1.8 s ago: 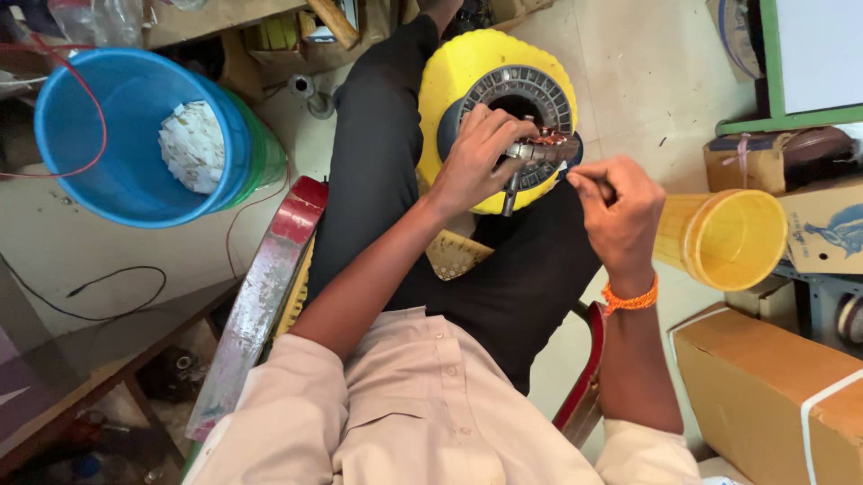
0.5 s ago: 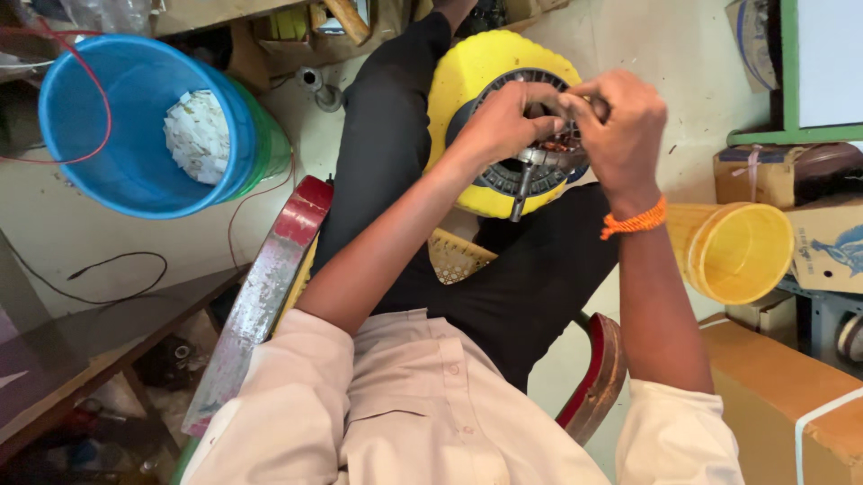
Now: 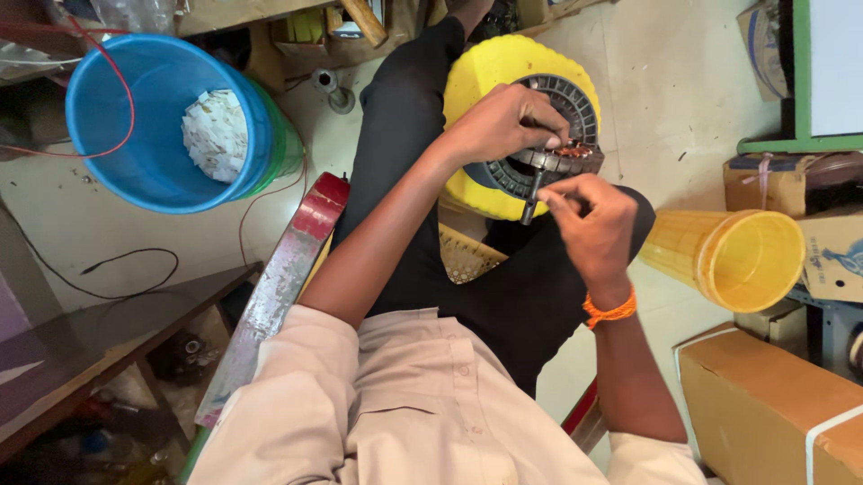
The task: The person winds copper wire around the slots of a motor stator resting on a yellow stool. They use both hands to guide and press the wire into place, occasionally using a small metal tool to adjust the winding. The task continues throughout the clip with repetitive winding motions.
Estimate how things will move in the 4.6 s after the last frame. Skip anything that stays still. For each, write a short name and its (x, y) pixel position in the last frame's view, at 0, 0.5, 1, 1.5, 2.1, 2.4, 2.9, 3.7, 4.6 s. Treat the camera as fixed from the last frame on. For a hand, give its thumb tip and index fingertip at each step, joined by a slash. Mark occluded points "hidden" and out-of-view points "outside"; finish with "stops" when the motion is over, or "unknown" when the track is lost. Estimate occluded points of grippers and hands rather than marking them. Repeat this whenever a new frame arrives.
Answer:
thin copper wire: (542, 186) (586, 209) (600, 142) (567, 122) (552, 175) (530, 203) (599, 189) (566, 110) (530, 200)
left hand: (556, 143)/(565, 132) (551, 171)/(561, 140) (545, 172)/(553, 142) (564, 135)/(560, 116) (553, 143)/(564, 133) (568, 141)/(575, 119) (547, 170)/(557, 138) (570, 132)/(569, 115) (554, 137)/(559, 113)
right hand: (542, 194)/(555, 192) (592, 219)/(597, 214) (608, 135)/(616, 132) (574, 109)/(583, 104) (556, 182)/(569, 179) (529, 209)/(535, 204) (605, 194)/(616, 196) (573, 107)/(589, 105) (532, 210)/(537, 207)

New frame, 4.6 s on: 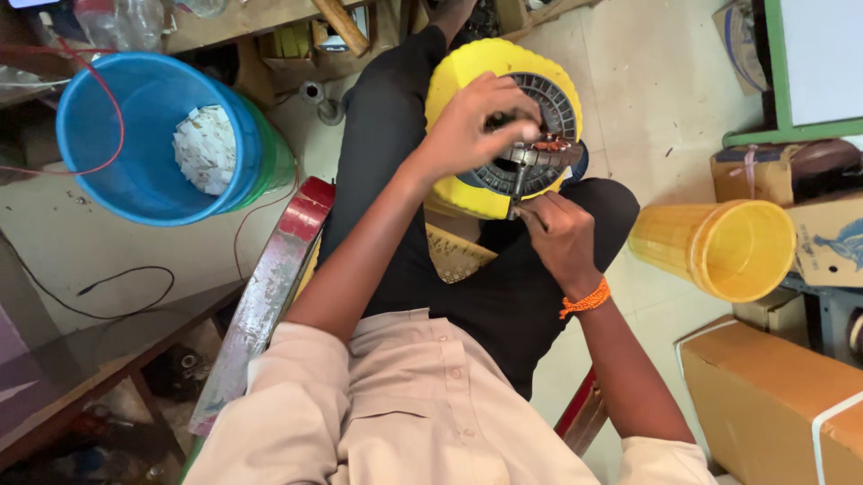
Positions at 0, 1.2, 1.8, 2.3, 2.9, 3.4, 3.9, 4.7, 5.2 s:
motor stator with shaft and copper coils: (539, 154) (539, 158) (540, 153) (529, 160) (534, 152) (523, 153) (519, 137) stops
silver and blue pen: hidden hidden hidden hidden hidden hidden outside outside (515, 205)
thin copper wire: (515, 199) (567, 157) (554, 111) (539, 151) (517, 197) hidden hidden hidden hidden
left hand: (534, 135)/(536, 112) (526, 172)/(532, 143) (544, 130)/(529, 111) (536, 143)/(544, 132) (532, 135)/(546, 125) (507, 162)/(542, 134) outside outside (497, 200)/(495, 181)
right hand: (518, 209)/(523, 206) (575, 153)/(585, 152) (552, 104)/(570, 99) (546, 155)/(555, 148) (520, 206)/(522, 205) (497, 205)/(501, 201) (514, 197)/(515, 190) (497, 166)/(504, 159) (550, 222)/(525, 172)

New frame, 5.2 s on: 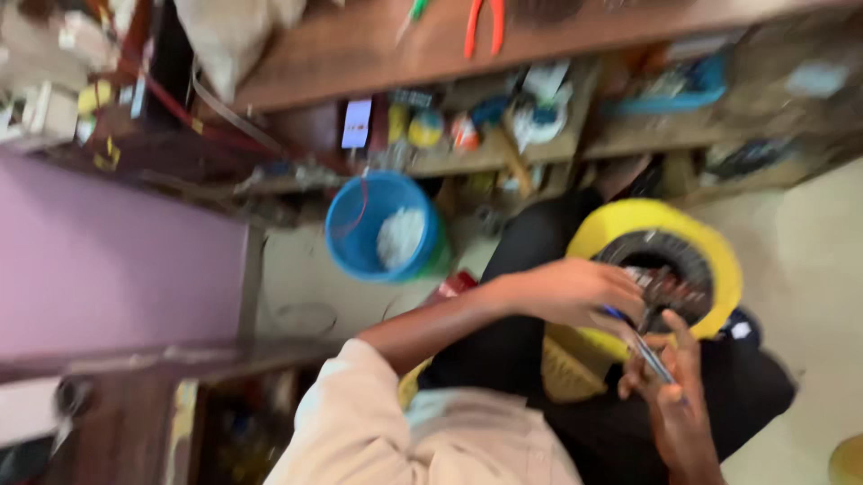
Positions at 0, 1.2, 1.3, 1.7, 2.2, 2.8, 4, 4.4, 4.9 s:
silver and blue pen: (645, 350) (732, 423) (733, 423) (701, 419) (679, 425) (830, 421) (731, 367) stops
left hand: (625, 340)/(627, 322) (664, 400)/(679, 386) (659, 399)/(665, 390) (637, 384)/(637, 372) (608, 362)/(609, 356) (629, 277)/(652, 262) (660, 320)/(676, 300) stops
right hand: (684, 382)/(667, 327) (701, 395)/(685, 399) (702, 380)/(682, 399) (673, 373)/(654, 382) (668, 387)/(660, 376) (800, 403)/(802, 392) (686, 327)/(698, 325) stops

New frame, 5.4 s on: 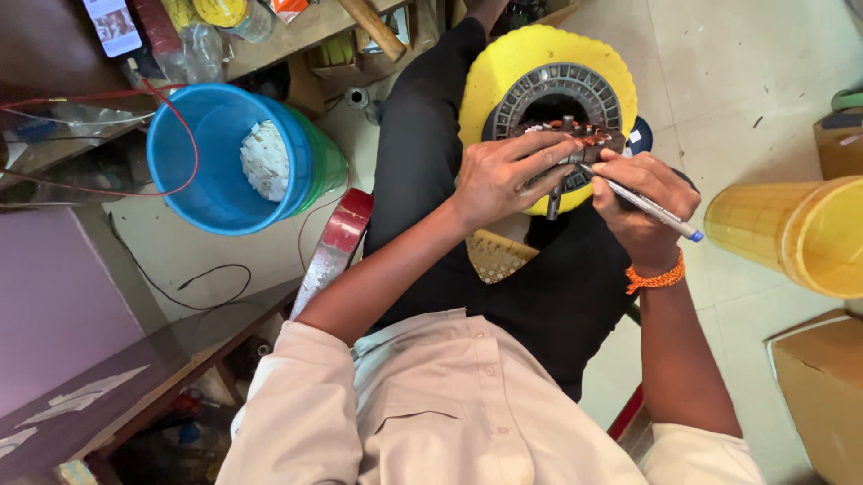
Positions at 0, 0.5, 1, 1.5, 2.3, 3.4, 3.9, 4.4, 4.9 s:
silver and blue pen: (639, 201) (653, 192) (622, 214) (576, 217) outside hidden hidden hidden hidden
left hand: (565, 170)/(577, 144) (565, 166)/(569, 131) (512, 140)/(556, 106) (529, 181)/(576, 172) (407, 47)/outside (285, 54)/(285, 49) (358, 297)/(323, 255) (352, 299)/(317, 261) (336, 280)/(303, 245)
right hand: (591, 170)/(602, 162) (610, 169)/(623, 157) (598, 214)/(615, 194) (550, 213)/(562, 199) (614, 156)/(604, 151) (704, 135)/(685, 144) (764, 149)/(746, 152) (765, 216)/(751, 220) (803, 249)/(780, 248)

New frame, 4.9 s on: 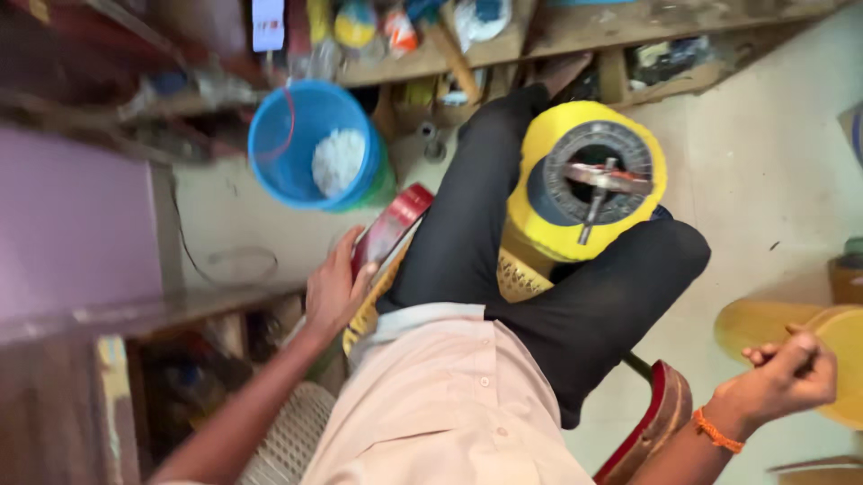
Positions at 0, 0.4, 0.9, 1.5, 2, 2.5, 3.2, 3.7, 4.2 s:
left hand: (375, 262)/(357, 226) (361, 262)/(342, 226) (360, 268)/(338, 228) (362, 245)/(348, 213) (359, 243)/(357, 223) (437, 157)/(461, 161) (443, 54)/(459, 63) (432, 48)/(451, 67) (397, 96)/(418, 109)
right hand: (799, 341)/(778, 338) (757, 329)/(738, 325) (755, 319)/(734, 318) (735, 295)/(720, 292) (735, 297)/(720, 294) (724, 307)/(703, 310) (725, 308)/(704, 313) (741, 310)/(714, 312) (757, 351)/(737, 353)

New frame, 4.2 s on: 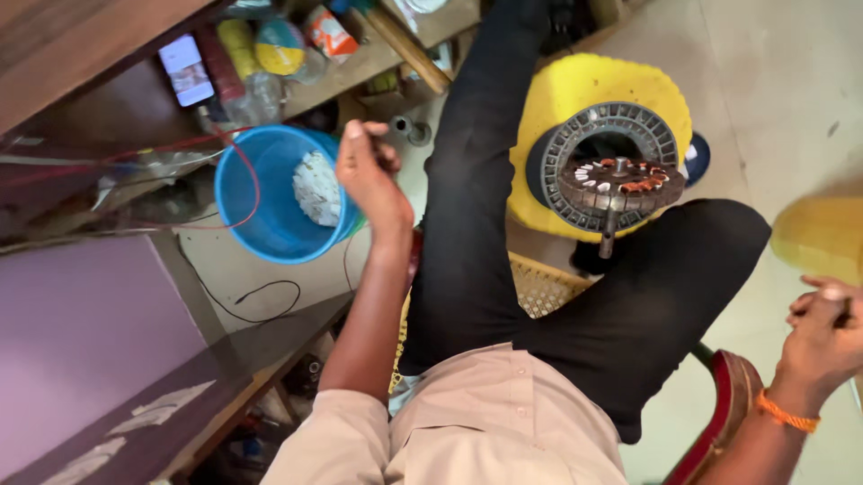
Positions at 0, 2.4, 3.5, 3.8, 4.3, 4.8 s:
yellow plastic stool: (601, 148) (578, 163) (592, 165) stops
grey ribbed plastic spool: (610, 166) (592, 194) (592, 168) stops
left hand: (349, 129)/(378, 134) (480, 199)/(523, 191) (538, 338)/(541, 327) (525, 328)/(537, 318) (538, 321)/(547, 317) (530, 226)/(545, 195)
right hand: (835, 298)/(810, 300) (581, 100)/(593, 63) (702, 60)/(667, 67) (722, 106)/(671, 109) (720, 113)/(676, 122) (711, 205)/(683, 209)

